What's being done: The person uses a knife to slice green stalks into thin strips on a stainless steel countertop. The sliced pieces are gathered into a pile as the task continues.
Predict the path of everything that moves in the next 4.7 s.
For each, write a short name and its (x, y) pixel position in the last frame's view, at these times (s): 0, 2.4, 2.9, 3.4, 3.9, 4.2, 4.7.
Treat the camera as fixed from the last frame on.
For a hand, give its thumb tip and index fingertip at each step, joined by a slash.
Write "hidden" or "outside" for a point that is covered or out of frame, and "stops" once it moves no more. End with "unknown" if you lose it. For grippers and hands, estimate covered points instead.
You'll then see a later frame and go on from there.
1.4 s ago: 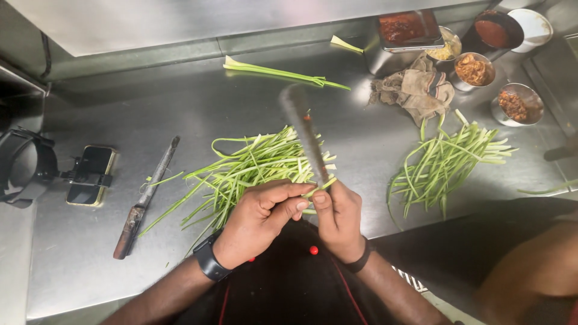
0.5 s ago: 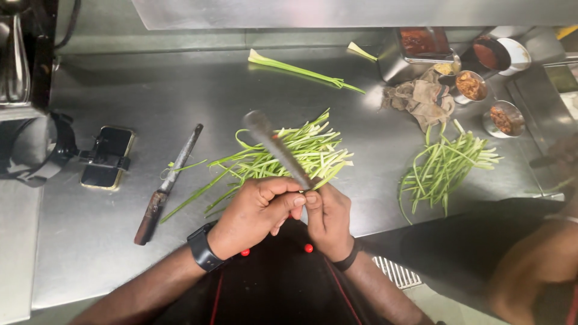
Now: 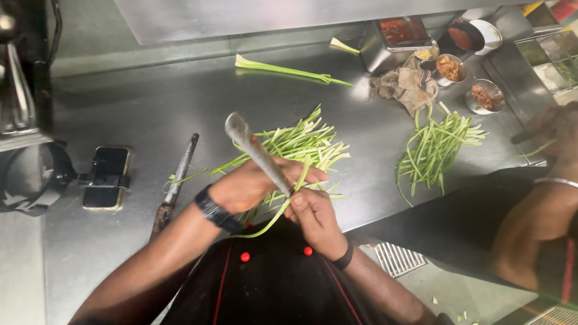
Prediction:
long flat steel knife: (262, 158) (388, 158) (302, 115) (281, 126) (313, 118) (265, 144) (293, 122)
long green stalk with pale base: (289, 71) hidden (293, 163) (298, 166) (312, 174) (311, 170) (313, 169)
left hand: (295, 172)/(293, 186) (217, 80)/(219, 80) (288, 185)/(286, 156) (295, 185)/(294, 160) (297, 199)/(298, 176) (298, 197)/(298, 177) (291, 200)/(294, 176)
right hand: (299, 196)/(291, 213) (397, 190)/(392, 191) (310, 167)/(322, 164) (302, 174)/(306, 176) (330, 166)/(328, 177) (306, 181)/(308, 185) (309, 175)/(311, 183)

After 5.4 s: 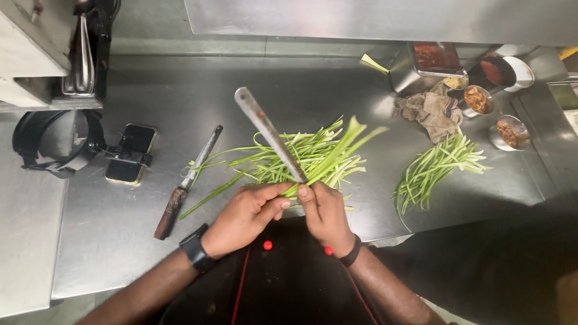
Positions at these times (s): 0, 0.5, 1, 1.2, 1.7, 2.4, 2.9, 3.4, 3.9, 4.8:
long flat steel knife: (272, 138) (274, 137) (254, 147) (257, 159) (383, 136) (379, 133) (362, 132) (294, 152) (324, 139) (341, 129)
long green stalk with pale base: (321, 173) (304, 181) (302, 177) (312, 166) (306, 133) (348, 192) (330, 196) (321, 192) (320, 195) (329, 192)
left hand: (286, 203)/(293, 188) (294, 202)/(303, 191) (313, 151)/(320, 148) (329, 126)/(333, 122) (312, 134)/(311, 139) (338, 208)/(340, 188) (317, 212)/(323, 193) (311, 212)/(320, 190) (293, 215)/(306, 198) (311, 214)/(321, 191)
right hand: (304, 187)/(307, 199) (297, 187)/(298, 201) (295, 193)/(296, 209) (298, 203)/(302, 213) (387, 183)/(373, 199) (373, 184)/(373, 186) (353, 188)/(348, 190) (317, 202)/(318, 202) (324, 196)/(326, 204) (335, 191)/(338, 193)

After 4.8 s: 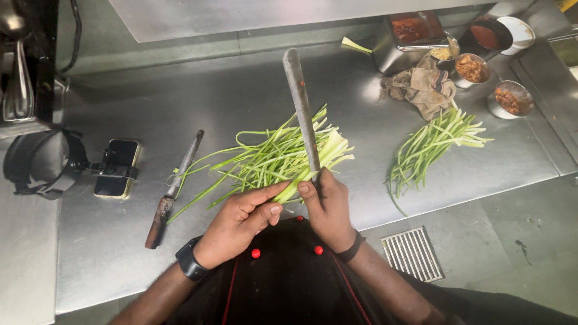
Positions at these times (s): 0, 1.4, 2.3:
long flat steel knife: (303, 116) (257, 142) (296, 120)
right hand: (302, 182)/(310, 183) (288, 187)/(291, 194) (302, 180)/(299, 196)

